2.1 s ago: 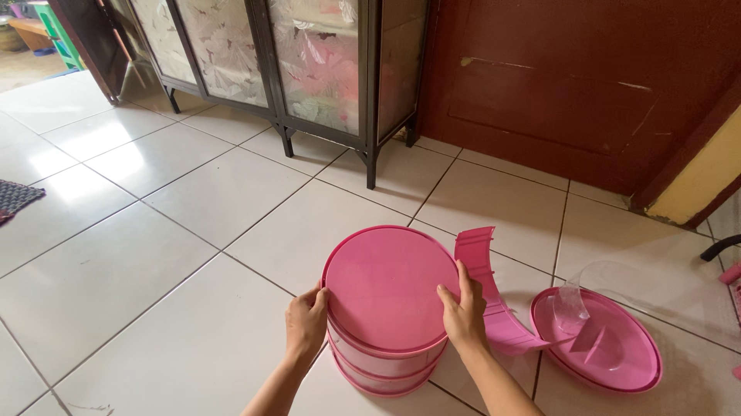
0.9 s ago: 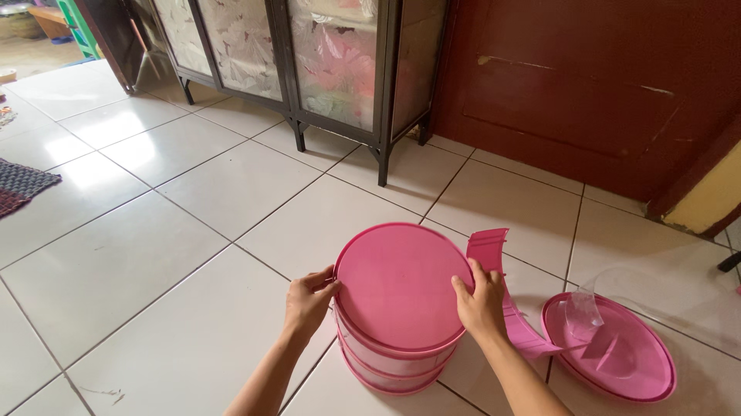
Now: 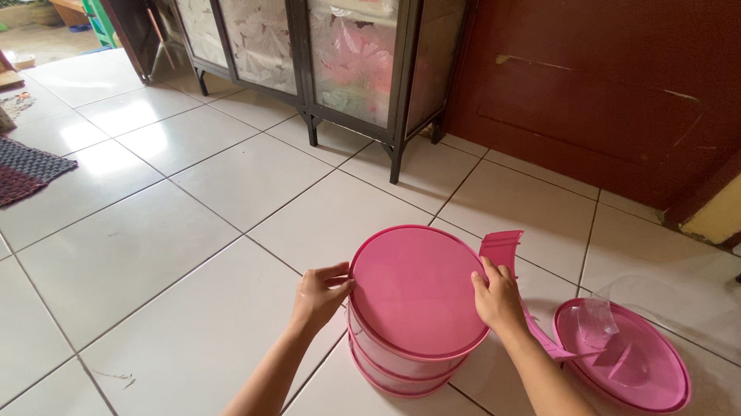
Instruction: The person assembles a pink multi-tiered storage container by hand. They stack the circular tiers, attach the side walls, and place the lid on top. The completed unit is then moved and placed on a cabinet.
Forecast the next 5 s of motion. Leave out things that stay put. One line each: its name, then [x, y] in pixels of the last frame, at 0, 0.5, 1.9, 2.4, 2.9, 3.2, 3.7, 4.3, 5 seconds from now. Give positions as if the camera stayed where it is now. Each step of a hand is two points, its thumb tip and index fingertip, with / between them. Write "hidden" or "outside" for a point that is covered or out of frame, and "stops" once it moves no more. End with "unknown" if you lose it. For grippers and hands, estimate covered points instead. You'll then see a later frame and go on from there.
pink round tiered container: [413, 309] [416, 310] [414, 331] [408, 333] [408, 330] [411, 332] [416, 337] [415, 319] [413, 302]
left hand: [351, 282]/[347, 262] [354, 283]/[352, 261] [348, 267]/[361, 253] [347, 264]/[360, 252] [346, 279]/[339, 268] [350, 295]/[352, 290] [358, 305]/[357, 291] [355, 276]/[357, 282] [338, 255]/[343, 259]
right hand: [473, 274]/[484, 254] [465, 272]/[476, 249] [480, 286]/[470, 271] [476, 287]/[466, 272] [475, 287]/[471, 272] [476, 286]/[471, 271] [480, 287]/[473, 274] [488, 271]/[474, 260] [507, 258]/[489, 248]

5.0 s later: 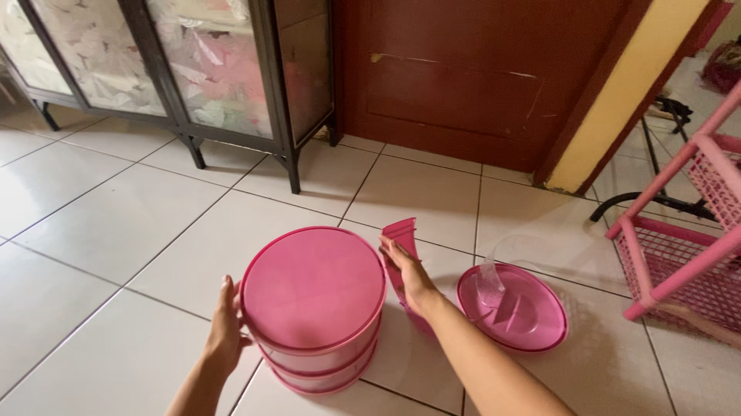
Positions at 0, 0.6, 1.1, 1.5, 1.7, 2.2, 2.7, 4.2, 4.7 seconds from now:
clear curved plastic panel: [500, 257] [500, 257] [500, 257] [500, 257] [487, 255] [459, 202] [307, 279] [310, 314] [309, 315]
left hand: [229, 280]/[242, 283] [360, 296]/[337, 260] [357, 299]/[334, 261] [353, 300]/[332, 260] [350, 303]/[330, 262] [353, 301]/[326, 262] [219, 289]/[204, 264] [243, 285]/[251, 291] [238, 287]/[247, 284]
right hand: [394, 243]/[383, 238] [468, 306]/[457, 306] [488, 297]/[493, 292] [494, 315]/[503, 298] [490, 281]/[495, 279] [476, 243]/[472, 235] [367, 286]/[360, 285] [401, 259]/[375, 240] [385, 259]/[370, 243]

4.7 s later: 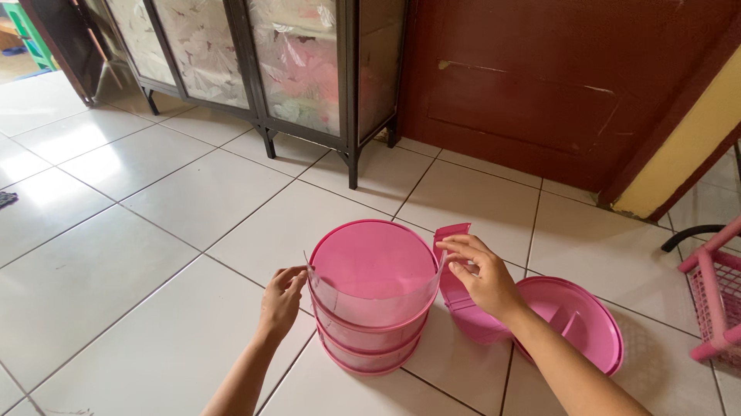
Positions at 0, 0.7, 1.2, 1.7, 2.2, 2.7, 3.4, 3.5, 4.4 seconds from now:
clear curved plastic panel: [375, 309] [433, 174] [399, 297] [382, 315] [378, 313] [377, 320] [399, 345] [402, 349] [397, 344]
pink curved wall panel: [459, 295] [459, 295] [459, 295] [459, 295] [459, 295] [457, 298] [478, 212] [461, 210] [412, 223]
left hand: [302, 271]/[309, 269] [334, 252]/[349, 235] [334, 292]/[362, 281] [324, 286]/[342, 276] [309, 270]/[312, 235] [351, 265]/[327, 249] [368, 326]/[340, 262] [371, 328]/[342, 265] [356, 245]/[354, 246]
right hand: [451, 264]/[437, 246] [448, 263]/[448, 258] [472, 284]/[482, 244] [441, 289]/[440, 282] [458, 273]/[442, 261] [519, 335]/[516, 340] [548, 251]/[545, 228] [534, 243]/[529, 219] [482, 254]/[479, 233]

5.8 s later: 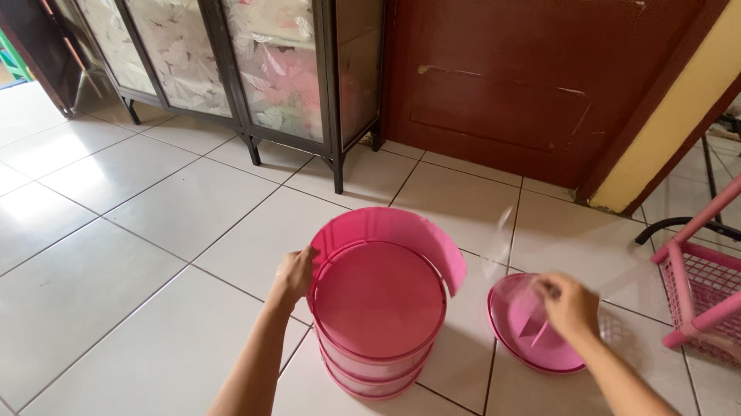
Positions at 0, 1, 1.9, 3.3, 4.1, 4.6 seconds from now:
pink round tiered container: [376, 318] [376, 318] [376, 318] [376, 318] [376, 318] [375, 294]
clear curved plastic panel: [509, 263] [474, 322] stops
left hand: [312, 249]/[317, 253] [301, 246]/[317, 242] [315, 241]/[324, 245] [319, 247]/[327, 250] [321, 252]/[328, 249] [340, 295]/[326, 262]
right hand: [532, 285]/[534, 280] [452, 259]/[450, 234] [461, 259]/[452, 225] [464, 272]/[452, 231] [462, 276]/[454, 230] [445, 281]/[458, 252]

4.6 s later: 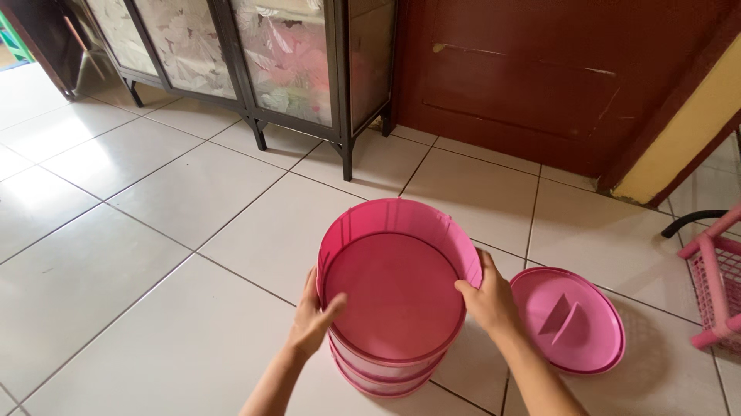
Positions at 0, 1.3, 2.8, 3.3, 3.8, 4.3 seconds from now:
left hand: [347, 294]/[331, 256] [329, 292]/[299, 255] [403, 307]/[382, 265] [400, 309]/[380, 268] [399, 313]/[381, 265] [401, 299]/[379, 256]
right hand: [459, 278]/[474, 247] [441, 246]/[452, 213] [369, 209]/[343, 200] [470, 264]/[456, 223] [471, 278]/[461, 233] [471, 266]/[464, 238]

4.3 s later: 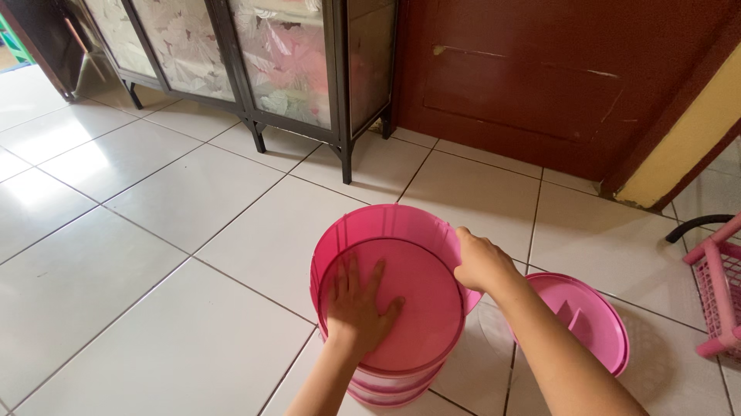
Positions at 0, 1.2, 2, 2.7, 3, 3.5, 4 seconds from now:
pink round tiered container: [391, 320] [389, 319] [386, 279] [378, 303] stops
clear curved plastic panel: [493, 322] [493, 322] [493, 322] [493, 322] [493, 322] [512, 216] [355, 286]
pink curved wall panel: [396, 223] [393, 224] [393, 185] [383, 211] stops
left hand: [402, 302]/[379, 259] [402, 305]/[383, 258] [302, 244]/[302, 207] [336, 254]/[323, 209] [388, 301]/[378, 255] [358, 291]/[358, 263] [330, 289]/[274, 247]
right hand: [473, 269]/[465, 241] [433, 247]/[446, 220] [456, 242]/[457, 226] [512, 263]/[505, 259] [480, 360]/[485, 344] [538, 231]/[532, 227] [395, 288]/[395, 290]

